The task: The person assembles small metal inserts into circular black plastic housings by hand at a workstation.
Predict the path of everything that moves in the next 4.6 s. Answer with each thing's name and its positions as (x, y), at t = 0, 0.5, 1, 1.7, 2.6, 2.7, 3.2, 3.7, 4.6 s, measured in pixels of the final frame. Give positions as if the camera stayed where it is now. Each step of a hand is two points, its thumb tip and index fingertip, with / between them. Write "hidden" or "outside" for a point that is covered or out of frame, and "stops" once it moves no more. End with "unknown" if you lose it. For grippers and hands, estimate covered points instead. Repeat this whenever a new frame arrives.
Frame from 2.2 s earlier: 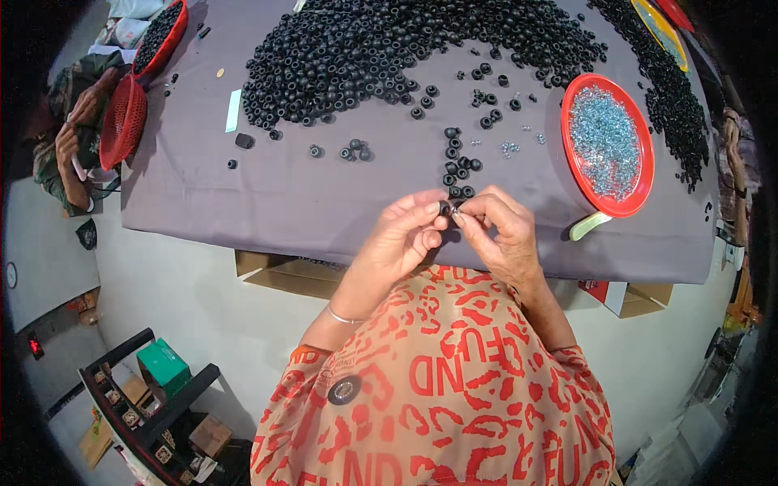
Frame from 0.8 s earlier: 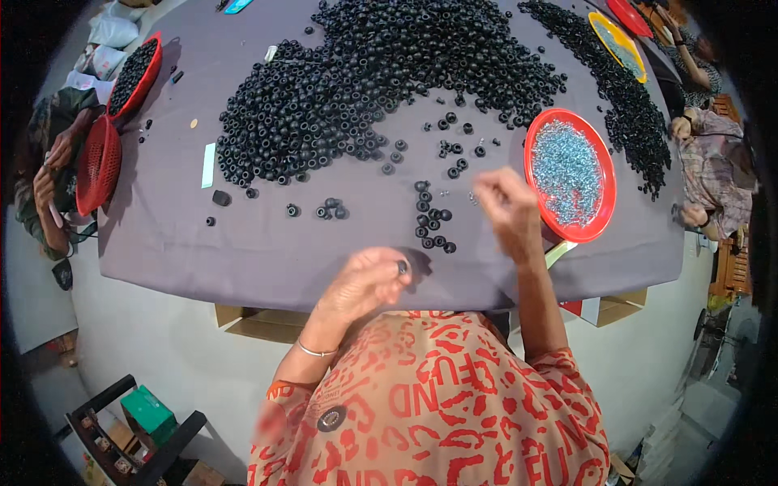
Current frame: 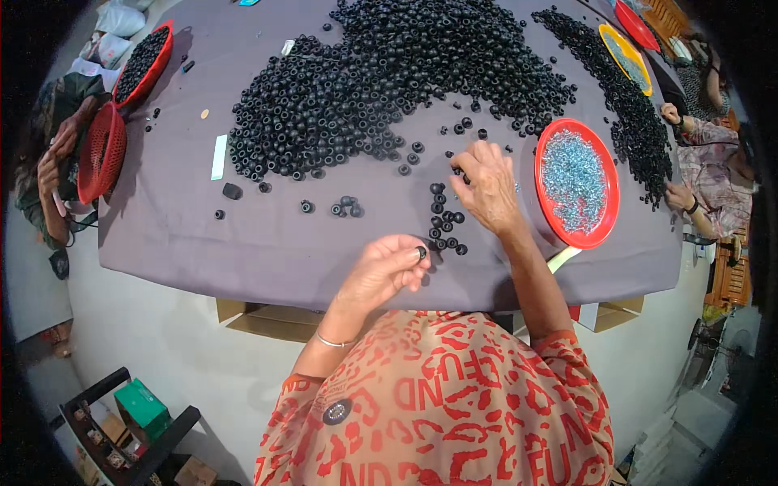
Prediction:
round black plastic housing: (421, 253) (424, 252) (424, 252) (472, 283) (471, 279) (468, 278) (468, 275) (458, 279) (454, 284)
small black plastic plug: hidden hidden hidden (477, 270) (467, 276) (472, 272) (466, 274) (455, 278) (457, 280)
left hand: (412, 250)/(420, 250) (414, 248)/(423, 247) (412, 245)/(419, 244) (443, 265)/(457, 267) (444, 265)/(455, 271) (441, 263)/(454, 269) (442, 266)/(453, 267) (436, 268)/(445, 274) (438, 281)/(446, 272)
right hand: (458, 177)/(459, 167) (451, 151)/(450, 143) (467, 204)/(460, 197) (482, 276)/(486, 264) (475, 278)/(481, 272) (475, 278)/(483, 270) (469, 275)/(478, 269) (461, 276)/(468, 269) (461, 281)/(467, 275)

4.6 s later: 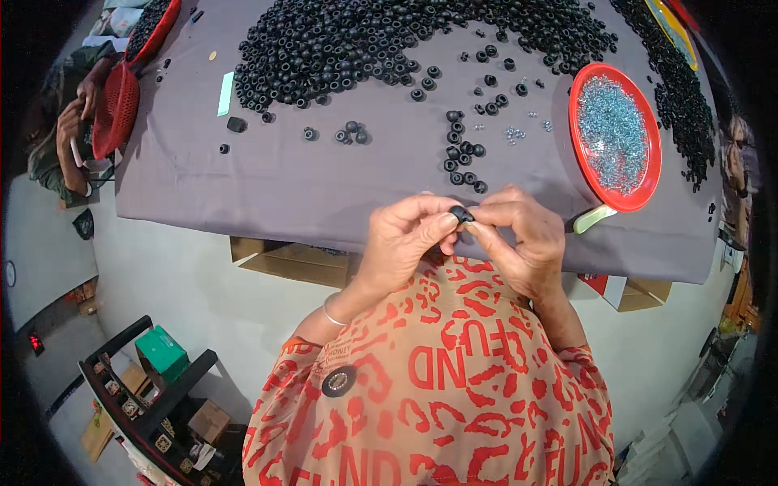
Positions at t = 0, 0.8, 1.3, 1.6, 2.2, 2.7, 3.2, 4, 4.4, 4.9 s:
round black plastic housing: (458, 215) (455, 219) (454, 236) (451, 259) (403, 206) (331, 113) stops
round black plastic housing: (453, 115) (453, 115) (453, 115) (453, 115) (453, 115) (453, 115) (455, 113) (456, 210) (437, 182) (437, 179)
small black plastic plug: (469, 217) (466, 223) (459, 240) hidden hidden hidden hidden hidden hidden hidden
small metal insert: hidden hidden hidden hidden hidden hidden (493, 154) (456, 209) hidden hidden
left hand: (447, 216)/(458, 208) (445, 217)/(454, 217) (443, 233)/(452, 239) (441, 256)/(452, 253) (396, 210)/(398, 206) (370, 141)/(362, 126) (447, 122)/(441, 108) (440, 208)/(443, 198) (428, 186)/(429, 175) (425, 180)/(431, 169)
right hand: (475, 220)/(481, 212) (475, 228)/(471, 203) (465, 250)/(452, 233) (459, 274)/(451, 255) (447, 221)/(442, 209) (491, 130)/(489, 124) (500, 159)/(501, 150) (468, 211)/(466, 206) (506, 163)/(506, 153) (496, 159)/(498, 149)

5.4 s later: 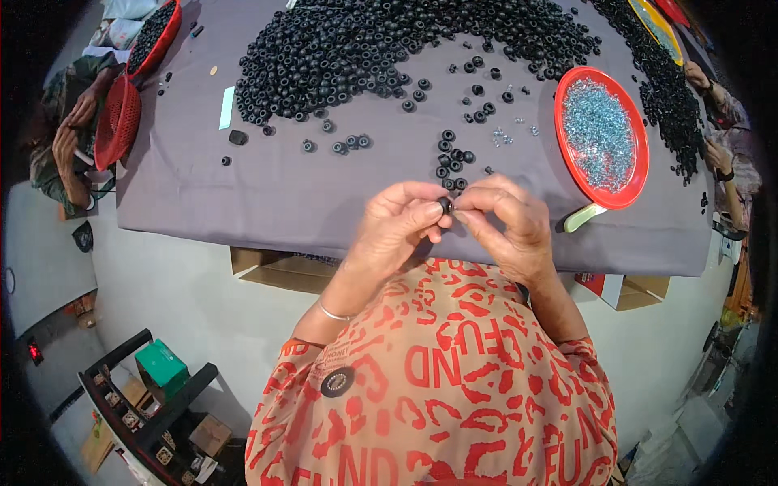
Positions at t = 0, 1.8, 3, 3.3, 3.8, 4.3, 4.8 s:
round black plastic housing: (445, 205) (439, 211) (450, 227) (453, 257) (452, 280) (388, 221) (335, 175)
small black plastic plug: (489, 170) (487, 185) (462, 230) hidden hidden hidden hidden
left hand: (429, 206)/(438, 191) (428, 207)/(440, 206) (441, 226)/(452, 226) (449, 246)/(454, 249) (452, 276)/(454, 281) (350, 170)/(340, 164) (425, 147)/(421, 133)
right hand: (464, 212)/(465, 202) (493, 196)/(491, 182) (468, 235)/(472, 224) (470, 267)/(456, 239) (460, 285)/(455, 272) (495, 166)/(493, 157) (490, 126)/(490, 118)

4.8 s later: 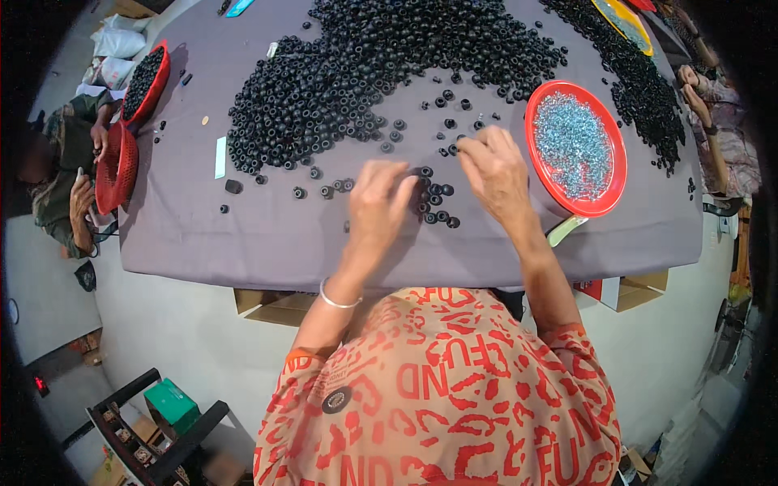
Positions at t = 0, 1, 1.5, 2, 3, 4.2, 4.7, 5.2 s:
round black plastic housing: (425, 171) hidden hidden (414, 193) (439, 227) (405, 241) (413, 233) (418, 229)
small metal insert: hidden hidden hidden (458, 188) (447, 230) hidden hidden hidden
left hand: (407, 183)/(402, 171) (406, 208)/(405, 197) (384, 182)/(380, 174) (402, 197)/(411, 182) (423, 224)/(436, 211) (396, 242)/(407, 245) (403, 232)/(413, 235) (402, 234)/(406, 233)
right hand: (467, 156)/(465, 149) (488, 170)/(486, 163) (473, 176)/(476, 167) (469, 190)/(466, 178) (457, 235)/(463, 230) (479, 203)/(480, 190) (472, 198)/(472, 189) (477, 190)/(476, 180)

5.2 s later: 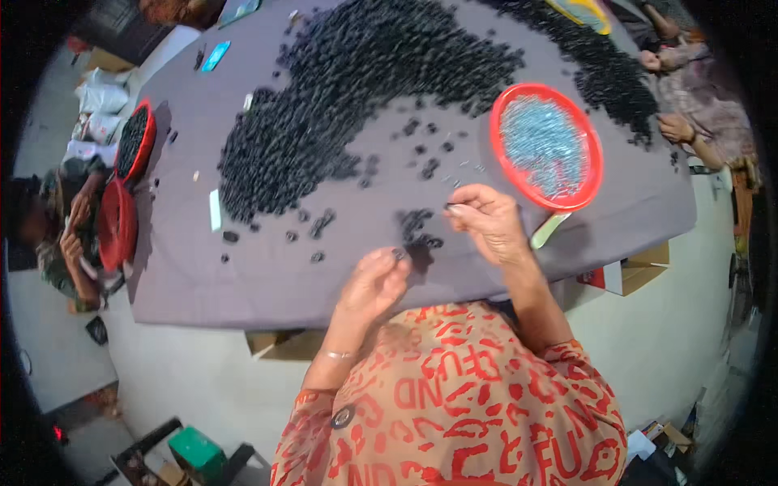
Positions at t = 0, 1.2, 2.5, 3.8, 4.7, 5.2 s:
round black plastic housing: (397, 254) (414, 265) (421, 311) hidden (327, 232) (327, 232)
round black plastic housing: (396, 215) (396, 215) (396, 215) (396, 215) (387, 225) (379, 244)
left hand: (384, 261)/(389, 259) (401, 263)/(415, 263) (417, 304)/(425, 310) (337, 234)/(327, 221) (387, 233)/(383, 220) (378, 251)/(377, 240)
right hand: (447, 206)/(444, 197) (429, 265)/(431, 260) (431, 319)/(425, 303) (431, 216)/(424, 205) (436, 216)/(429, 206) (466, 193)/(464, 187)

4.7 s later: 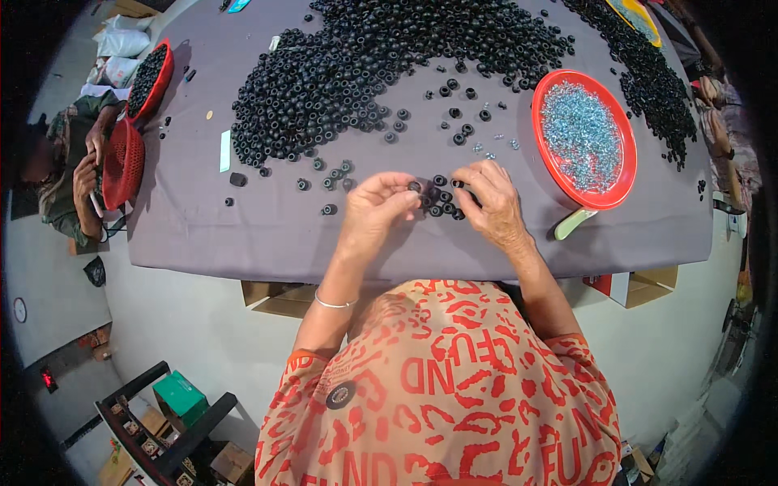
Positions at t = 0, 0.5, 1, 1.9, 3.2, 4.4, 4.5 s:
round black plastic housing: (415, 187) (401, 206) (404, 207) (466, 187) hidden (415, 218) (414, 225)
small metal insert: hidden hidden hidden hidden (496, 157) (475, 173) (468, 184)
left hand: (412, 196)/(410, 181) (399, 213)/(399, 202) (404, 214)/(405, 202) (460, 198)/(456, 180) (475, 170)/(472, 165) (402, 219)/(417, 201) (407, 222)/(418, 204)
right hand: (466, 188)/(461, 176) (502, 171)/(501, 164) (484, 157)/(480, 146) (481, 186)/(477, 179) (500, 161)/(500, 158) (482, 178)/(484, 174) (476, 190)/(478, 185)

